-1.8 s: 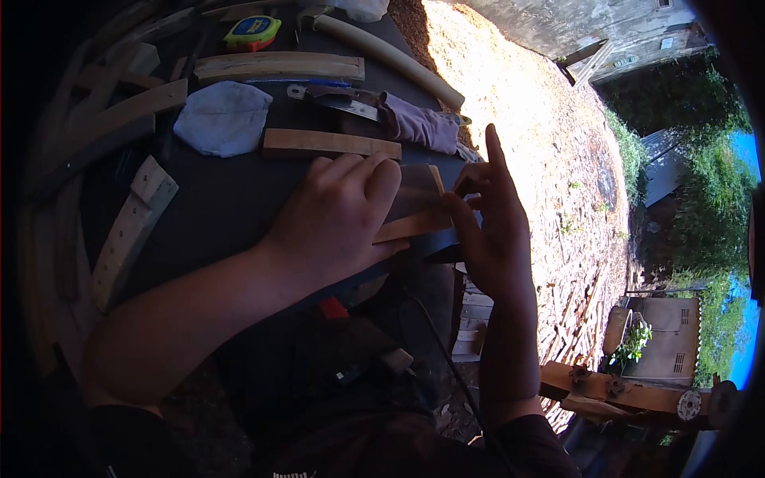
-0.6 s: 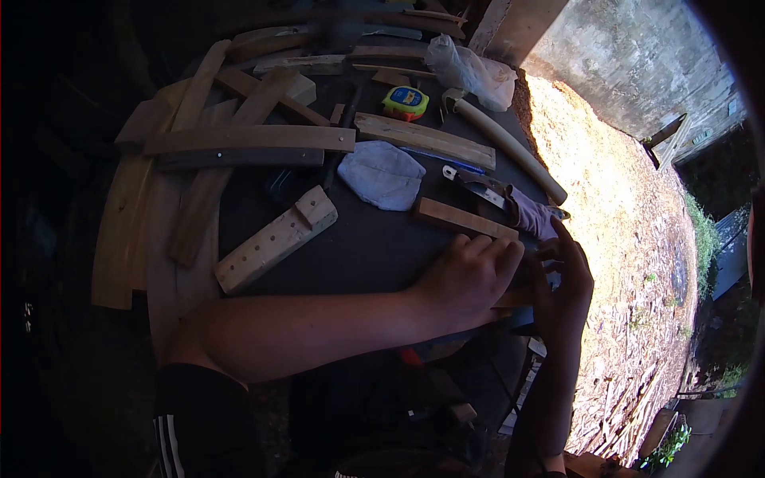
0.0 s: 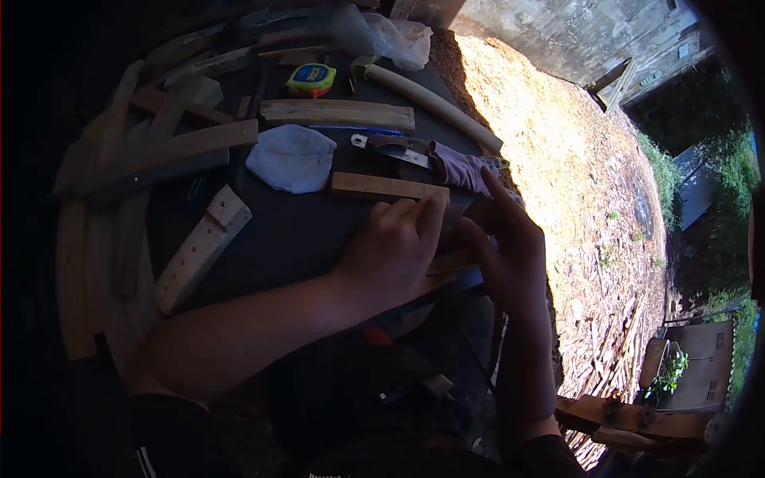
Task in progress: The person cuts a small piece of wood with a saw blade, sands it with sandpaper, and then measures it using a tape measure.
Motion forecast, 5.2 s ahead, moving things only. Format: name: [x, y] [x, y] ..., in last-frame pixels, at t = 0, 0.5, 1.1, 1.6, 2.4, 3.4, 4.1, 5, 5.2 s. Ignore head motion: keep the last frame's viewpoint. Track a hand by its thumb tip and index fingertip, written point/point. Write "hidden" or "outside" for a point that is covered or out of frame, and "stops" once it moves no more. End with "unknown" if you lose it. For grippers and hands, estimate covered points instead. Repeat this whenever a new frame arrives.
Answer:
dark sandpaper sheet: hidden hidden hidden [454, 240] [456, 237] [455, 236] [453, 239] [416, 194] [396, 163]
small wood piece: hidden hidden hidden hidden hidden hidden [536, 285] [533, 300] [530, 301]
left hand: [449, 272]/[445, 200] [447, 272]/[442, 204] [445, 270]/[439, 225] [444, 271]/[441, 220] [439, 268]/[444, 220] [448, 270]/[450, 226] [446, 281]/[453, 223] [408, 205]/[438, 176] [399, 199]/[418, 168]
right hand: [462, 231]/[477, 173] [468, 222]/[462, 191] [464, 246]/[460, 195] [474, 255]/[468, 202] [474, 224]/[463, 194] [472, 227]/[466, 205] [551, 290]/[523, 273] [532, 311]/[518, 299] [526, 313]/[514, 298]

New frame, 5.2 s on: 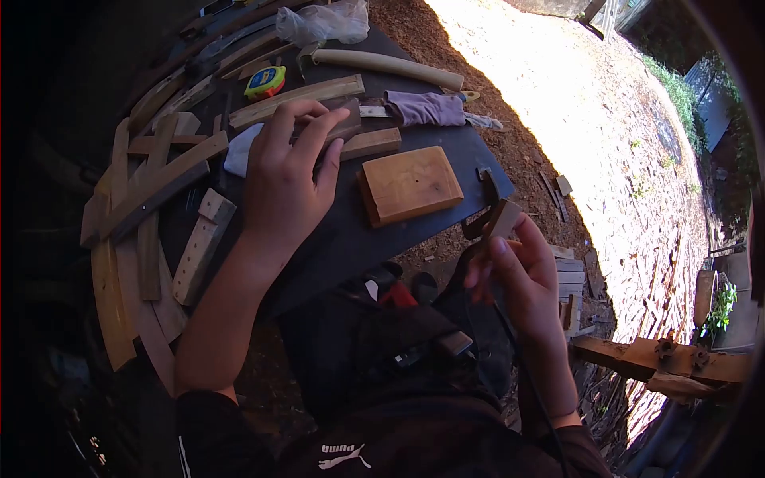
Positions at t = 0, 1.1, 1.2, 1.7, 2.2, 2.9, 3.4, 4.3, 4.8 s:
yellow and orange tape measure: [265, 81] [265, 81] [265, 81] [269, 63] [389, 193] [408, 216] [407, 221] [412, 248] [398, 243]
dark sandpaper sheet: [323, 124] [313, 170] stops
small wood piece: [501, 223] [459, 229] [459, 229] [496, 242] [441, 235] [446, 259] [426, 274] [495, 245] [478, 310]
left hand: [339, 155]/[345, 122] [274, 110]/[258, 99] [270, 102]/[249, 92] [288, 63]/[261, 61] [343, 141]/[403, 146] [381, 167]/[411, 201] [377, 181]/[413, 209] [416, 220]/[411, 241] [404, 300]/[400, 215]
right hand: [496, 237]/[486, 225] [459, 250]/[473, 216] [460, 251]/[473, 217] [501, 262]/[506, 234] [450, 251]/[447, 228] [447, 280]/[449, 243] [434, 284]/[439, 244] [496, 266]/[514, 220] [458, 315]/[476, 315]

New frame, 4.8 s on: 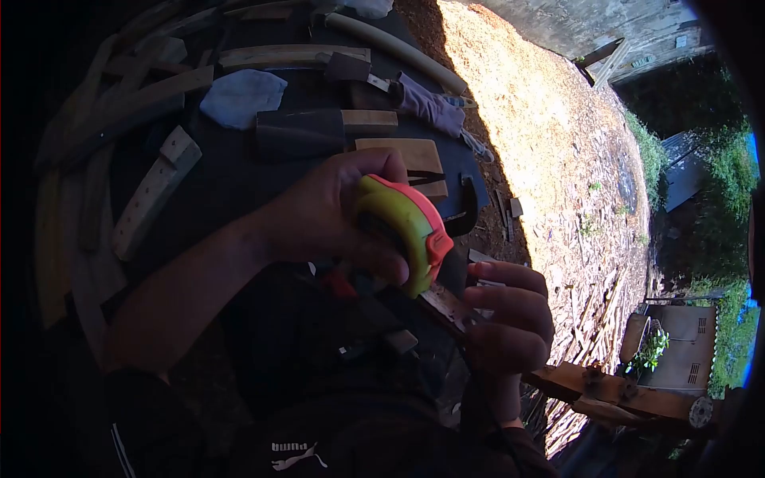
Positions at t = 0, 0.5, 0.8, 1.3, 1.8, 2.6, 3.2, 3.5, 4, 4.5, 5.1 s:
yellow and orange tape measure: [400, 233] [394, 226] [393, 227] [398, 209] [400, 214] [408, 253] [403, 249] [398, 245] [399, 243] [400, 236] [398, 233]
small wood piece: [470, 315] [477, 279] [476, 276] hidden hidden [491, 241] [538, 250] [521, 259] [515, 260] [528, 243] [524, 239]
left hand: [398, 296]/[401, 203] [394, 283]/[398, 198] [396, 276]/[396, 200] [410, 269]/[408, 192] [415, 269]/[407, 194] [396, 278]/[446, 231] [426, 292]/[437, 231] [421, 279]/[426, 237] [422, 275]/[421, 233] [426, 265]/[420, 226] [424, 260]/[420, 227]
right hand: [445, 317]/[472, 321] [448, 282]/[465, 285] [450, 273]/[462, 273] [447, 263]/[481, 259] [480, 273]/[484, 237] [491, 253]/[487, 228] [553, 271]/[544, 239] [514, 287]/[524, 254] [472, 259]/[486, 215] [505, 263]/[517, 240] [523, 263]/[535, 231]

